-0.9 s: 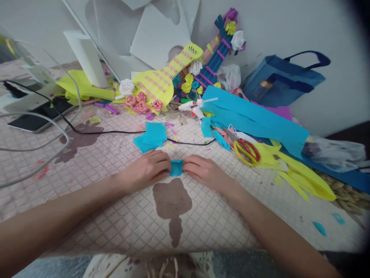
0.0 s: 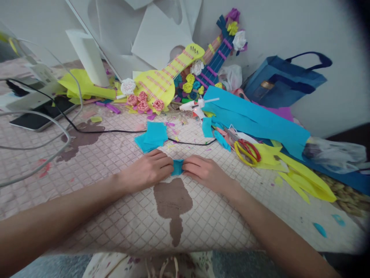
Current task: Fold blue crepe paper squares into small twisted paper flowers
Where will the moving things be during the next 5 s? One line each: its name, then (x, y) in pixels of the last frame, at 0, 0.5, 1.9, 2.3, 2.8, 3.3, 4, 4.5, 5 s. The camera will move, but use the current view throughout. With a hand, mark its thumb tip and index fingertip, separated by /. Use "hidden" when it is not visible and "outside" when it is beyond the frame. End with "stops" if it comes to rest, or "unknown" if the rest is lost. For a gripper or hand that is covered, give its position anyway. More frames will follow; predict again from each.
left hand: (172, 171)/(172, 173) (175, 177)/(174, 170) (167, 169)/(167, 175) (165, 169)/(166, 173) (169, 172)/(168, 177) (166, 172)/(166, 175) stops

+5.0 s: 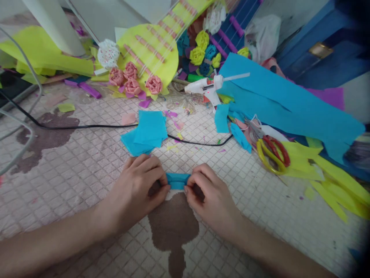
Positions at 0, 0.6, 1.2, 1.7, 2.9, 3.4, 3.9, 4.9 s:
left hand: (165, 183)/(162, 186) (167, 183)/(162, 186) (164, 179)/(165, 173) (167, 182)/(171, 181) (169, 186)/(171, 181) (171, 186)/(171, 183) (172, 186)/(173, 185) (168, 177)/(166, 180)
right hand: (191, 187)/(191, 193) (191, 187)/(192, 193) (193, 185)/(190, 182) (185, 184)/(188, 182) (186, 191)/(183, 185) (186, 190)/(183, 185) (186, 192)/(183, 186) (189, 180)/(191, 183)

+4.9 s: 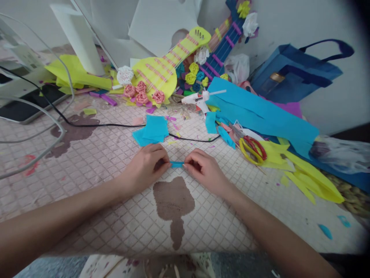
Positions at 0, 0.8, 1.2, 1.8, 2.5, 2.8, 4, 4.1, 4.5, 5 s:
left hand: (169, 162)/(167, 166) (169, 160)/(164, 164) (167, 161)/(164, 164) (169, 163)/(170, 158) (175, 163)/(174, 165) (178, 164)/(176, 164) (179, 162)/(177, 165) stops

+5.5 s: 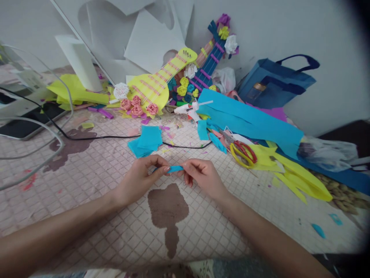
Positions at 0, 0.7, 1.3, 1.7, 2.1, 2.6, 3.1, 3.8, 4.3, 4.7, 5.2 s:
blue crepe paper piece: (175, 169) (172, 171) (170, 167) (167, 167) (175, 168) (177, 170) (182, 165) (192, 166) (223, 149) (221, 158) (224, 159)
scissors with red and yellow handles: (238, 150) (238, 150) (238, 150) (238, 150) (238, 150) (238, 150) (238, 150) (238, 150) (237, 148) (244, 146) (251, 166)
left hand: (169, 167)/(167, 172) (171, 173)/(171, 173) (168, 163)/(169, 170) (175, 172)/(173, 175) (174, 169)/(174, 176) (176, 172)/(177, 167) (178, 167)/(175, 169) (188, 167)/(184, 168) (222, 150)/(219, 150) (215, 158)/(220, 158) (218, 159)/(224, 157)
right hand: (184, 164)/(179, 173) (175, 173)/(179, 177) (178, 169)/(184, 174) (176, 169)/(182, 174) (175, 171)/(180, 172) (182, 167)/(184, 171) (189, 162)/(190, 165) (200, 160)/(200, 162) (238, 155)/(244, 150) (244, 151)/(252, 147) (255, 175)/(258, 161)

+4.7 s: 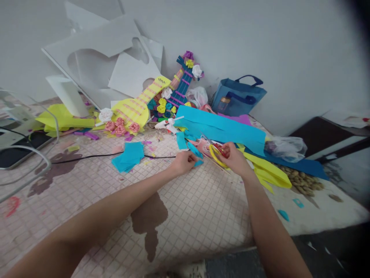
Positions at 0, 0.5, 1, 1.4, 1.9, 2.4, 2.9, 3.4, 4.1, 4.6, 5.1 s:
scissors with red and yellow handles: (215, 151) (220, 167) (217, 184) (213, 182) (207, 179) (213, 180) stops
blue crepe paper square: hidden hidden hidden hidden hidden hidden (127, 160) (135, 162) (142, 179) (145, 181) (147, 180)
left hand: (193, 164)/(196, 164) (195, 165)/(199, 162) (191, 172)/(195, 170) (191, 173)/(194, 169) (177, 182)/(180, 179) (121, 157)/(124, 156) (122, 161)/(126, 159) (131, 171)/(137, 163) (137, 187)/(139, 189) (137, 185)/(139, 189) (139, 187)/(143, 186)
right hand: (215, 155)/(222, 151) (223, 174)/(225, 162) (224, 191)/(218, 176) (219, 187)/(214, 173) (204, 181)/(201, 175) (148, 173)/(147, 171) (144, 157)/(142, 158) (151, 168)/(147, 171) (156, 187)/(153, 190) (162, 194)/(148, 189) (159, 188)/(154, 190)

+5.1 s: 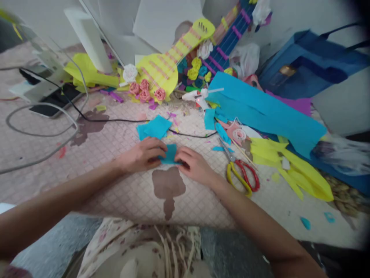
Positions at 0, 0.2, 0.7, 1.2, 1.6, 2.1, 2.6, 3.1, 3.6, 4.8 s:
left hand: (161, 158)/(165, 158) (162, 160)/(166, 160) (161, 163)/(163, 165) (156, 160)/(163, 163) (158, 162)/(159, 166) (157, 163)/(159, 167) (160, 160)/(160, 164) stops
right hand: (180, 164)/(175, 164) (181, 163)/(177, 165) (180, 165)/(176, 169) (178, 165)/(174, 167) (175, 167)/(174, 169) (174, 167)/(172, 168) (172, 164)/(171, 164) stops

